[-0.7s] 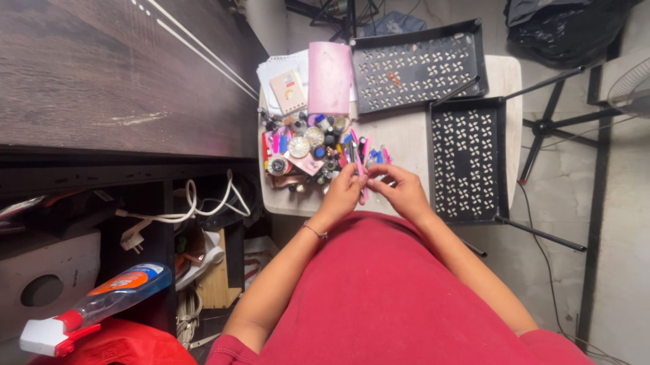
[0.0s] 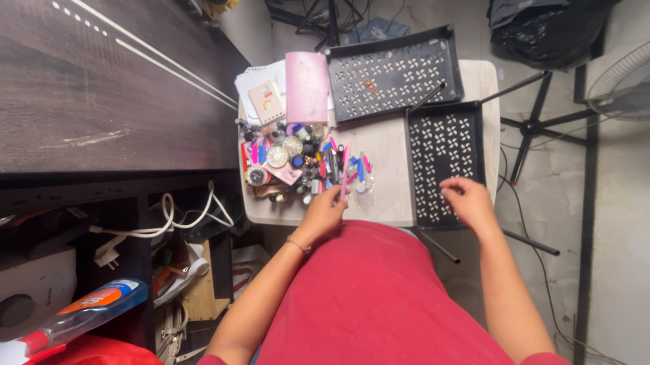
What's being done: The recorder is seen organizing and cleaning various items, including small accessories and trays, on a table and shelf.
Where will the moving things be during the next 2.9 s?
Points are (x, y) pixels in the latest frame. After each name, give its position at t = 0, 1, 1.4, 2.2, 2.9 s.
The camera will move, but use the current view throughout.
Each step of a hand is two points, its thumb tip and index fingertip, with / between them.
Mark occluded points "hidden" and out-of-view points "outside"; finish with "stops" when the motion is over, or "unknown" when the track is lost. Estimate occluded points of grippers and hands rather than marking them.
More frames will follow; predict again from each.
pink tweezers: (343, 187) (398, 190) (432, 187) (437, 184) (437, 184)
left hand: (346, 201)/(347, 192) (389, 204)/(392, 197) (350, 210)/(350, 209) (346, 184)/(340, 175) (351, 185)/(352, 176)
right hand: (443, 191)/(441, 185) (399, 196)/(397, 198) (432, 186)/(434, 186) (437, 196)/(437, 189) (394, 208)/(393, 198)

